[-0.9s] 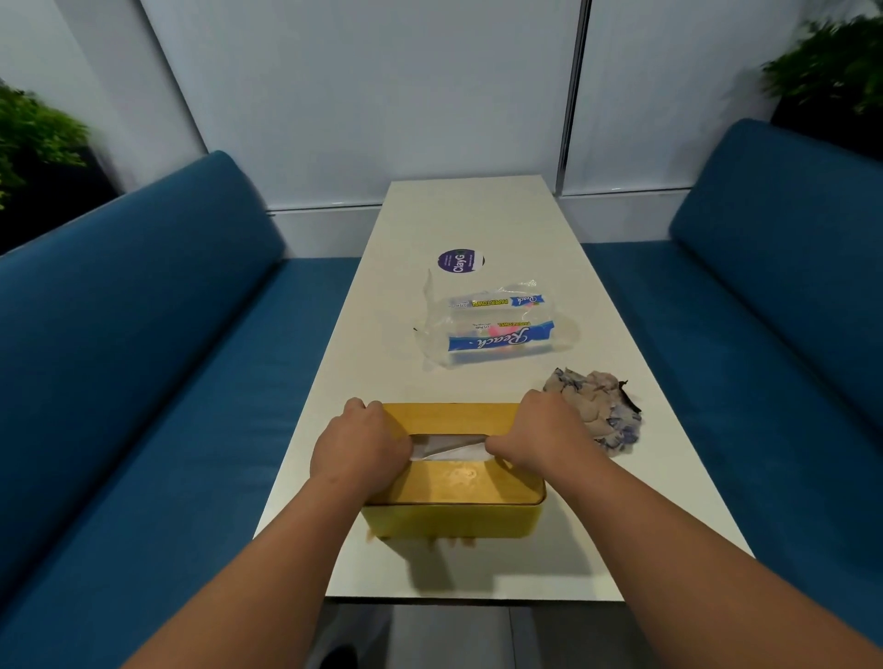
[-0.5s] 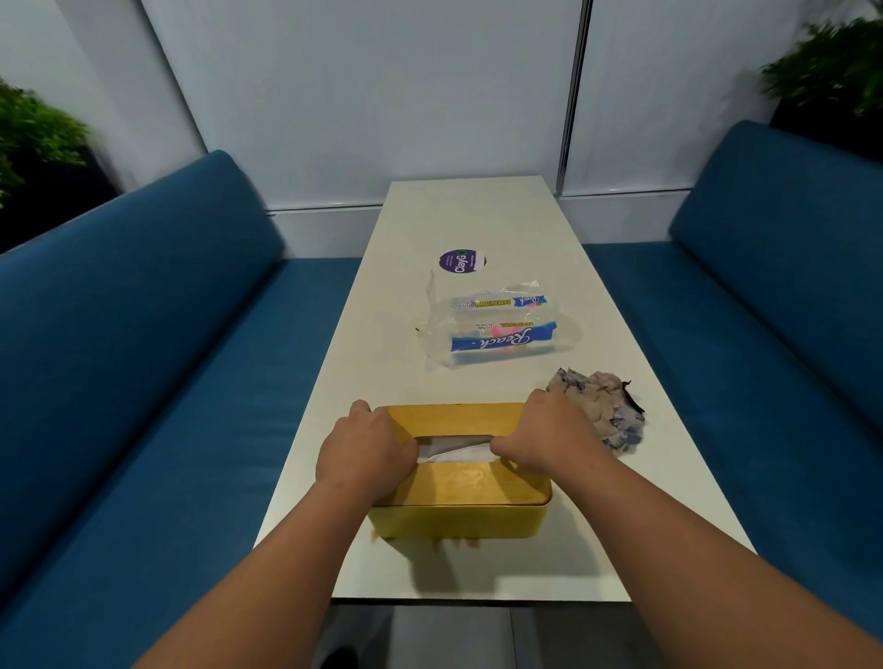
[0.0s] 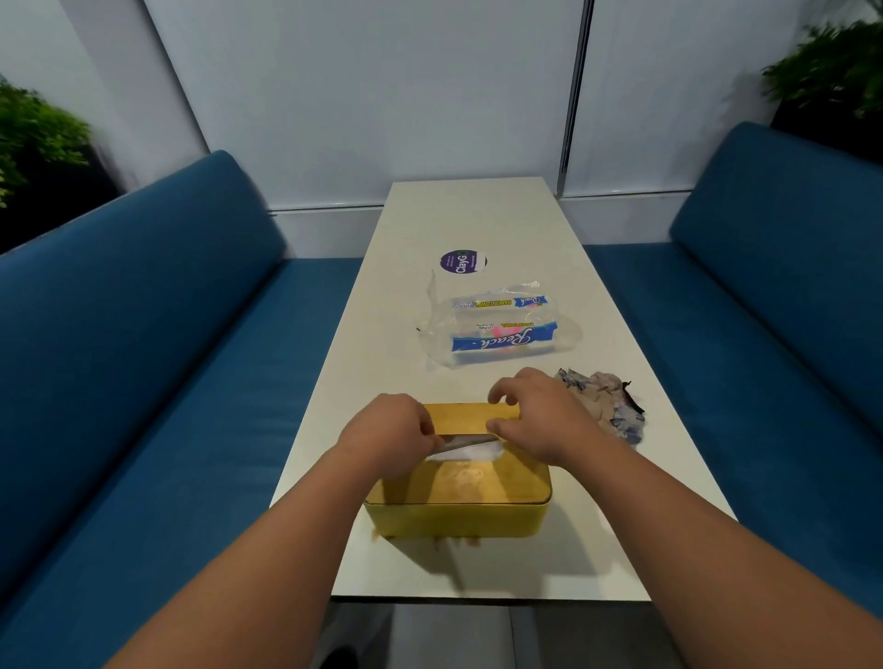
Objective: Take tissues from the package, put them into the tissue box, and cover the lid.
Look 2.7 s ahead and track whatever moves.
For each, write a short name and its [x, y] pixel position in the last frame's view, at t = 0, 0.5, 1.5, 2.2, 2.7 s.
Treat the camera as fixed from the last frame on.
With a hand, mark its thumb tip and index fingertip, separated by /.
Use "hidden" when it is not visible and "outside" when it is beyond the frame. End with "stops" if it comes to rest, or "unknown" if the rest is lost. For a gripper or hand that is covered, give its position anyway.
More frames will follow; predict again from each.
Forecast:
white tissue: [464, 450] [464, 450] [457, 440] stops
left hand: [444, 433]/[431, 431] [443, 436]/[451, 440] [434, 435]/[438, 423] [429, 407]/[433, 410] [428, 414]/[427, 407]
right hand: [483, 418]/[486, 394] [468, 435]/[464, 422] [469, 425]/[463, 425] [471, 408]/[466, 411] [476, 401]/[469, 406]

